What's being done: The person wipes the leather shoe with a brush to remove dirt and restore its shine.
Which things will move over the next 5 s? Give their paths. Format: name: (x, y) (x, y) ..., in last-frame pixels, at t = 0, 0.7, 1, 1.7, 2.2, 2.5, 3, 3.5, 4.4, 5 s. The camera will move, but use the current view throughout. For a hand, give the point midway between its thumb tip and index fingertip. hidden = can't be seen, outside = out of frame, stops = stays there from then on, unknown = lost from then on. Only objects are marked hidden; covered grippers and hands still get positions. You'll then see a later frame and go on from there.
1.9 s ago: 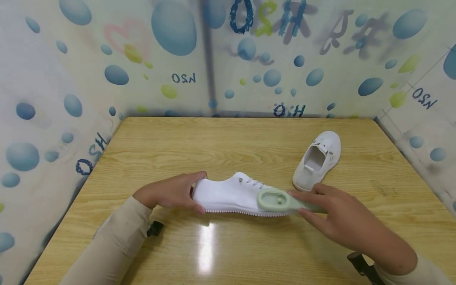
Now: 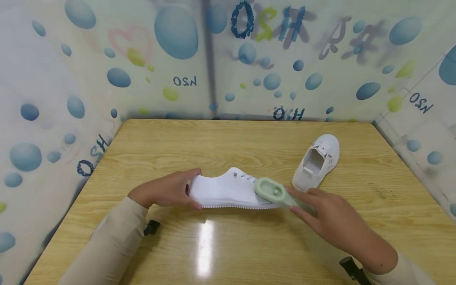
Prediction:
white leather shoe: (237, 192) (235, 187) (237, 193) (236, 200) stops
pale green shoe brush: (282, 196) (290, 186) (289, 189) (284, 200) (286, 201) (285, 203) (282, 200) (290, 199) (291, 193) (282, 198)
right hand: (284, 199) (291, 192) (289, 196) (284, 205) (287, 208) (286, 209) (283, 207) (292, 207) (293, 202) (283, 205)

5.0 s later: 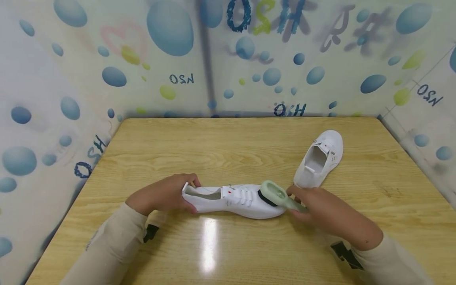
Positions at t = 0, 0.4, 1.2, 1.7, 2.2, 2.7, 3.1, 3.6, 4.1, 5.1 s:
white leather shoe: (235, 200) (235, 200) (235, 200) (234, 200) (239, 192) (244, 191) (245, 194) (244, 195) (244, 200) (242, 199)
pale green shoe brush: (283, 199) (292, 200) (290, 199) (287, 202) (291, 190) (290, 180) (288, 181) (282, 185) (253, 188) (265, 187)
left hand: (194, 203) (194, 203) (194, 202) (197, 204) (199, 195) (203, 188) (201, 200) (201, 178) (201, 180) (201, 182)
right hand: (284, 205) (293, 209) (292, 206) (289, 208) (292, 197) (291, 187) (290, 186) (282, 189) (252, 189) (265, 189)

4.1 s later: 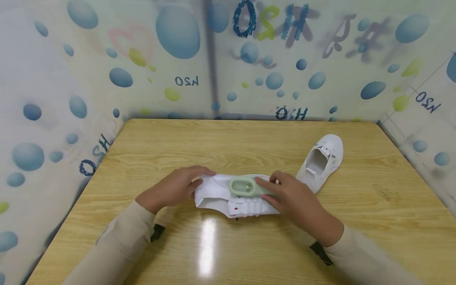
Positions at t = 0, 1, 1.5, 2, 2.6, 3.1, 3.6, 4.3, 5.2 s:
white leather shoe: (247, 199) (244, 199) (245, 199) (241, 201) (243, 199) (245, 198) (245, 193) (237, 155) (228, 134)
pale green shoe brush: (256, 188) (268, 187) (263, 185) (241, 186) (257, 185) (273, 184) (271, 185) (269, 190) (269, 192)
left hand: (205, 180) (205, 181) (205, 182) (205, 182) (205, 182) (206, 181) (206, 172) (191, 147) (186, 133)
right hand: (256, 189) (268, 189) (262, 187) (241, 187) (257, 186) (274, 188) (272, 188) (269, 193) (269, 194)

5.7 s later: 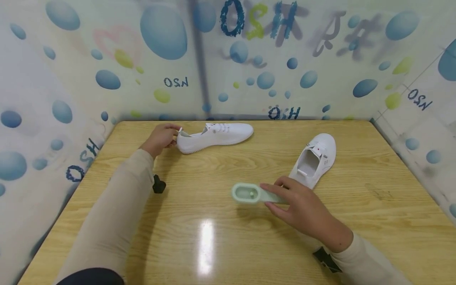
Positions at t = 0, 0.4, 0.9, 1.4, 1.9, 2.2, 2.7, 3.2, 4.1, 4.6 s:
white leather shoe: (313, 162) (313, 162) (313, 162) (313, 162) (315, 165) (306, 169) (277, 180) (260, 190) stops
pale green shoe brush: (260, 194) (261, 195) (273, 209) (280, 222) (278, 223) (274, 224) (265, 222) (258, 217) (243, 206) (242, 207)
left hand: (175, 131) (172, 125) (225, 137) (280, 161) (295, 177) (279, 177) (240, 189) (218, 197) (213, 195) (215, 194)
right hand: (260, 196) (260, 197) (273, 210) (280, 222) (278, 224) (274, 224) (266, 222) (257, 217) (243, 208) (242, 209)

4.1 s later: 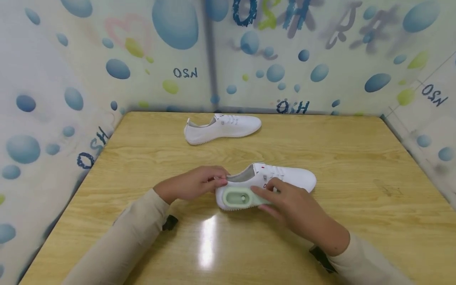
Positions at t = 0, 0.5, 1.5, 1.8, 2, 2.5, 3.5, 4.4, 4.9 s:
pale green shoe brush: (252, 197) (251, 198) (257, 202) (260, 200) (254, 202) (267, 199) (267, 200) (268, 200) (259, 202)
right hand: (251, 200) (251, 201) (257, 203) (259, 201) (254, 203) (265, 202) (266, 202) (267, 202) (261, 201)

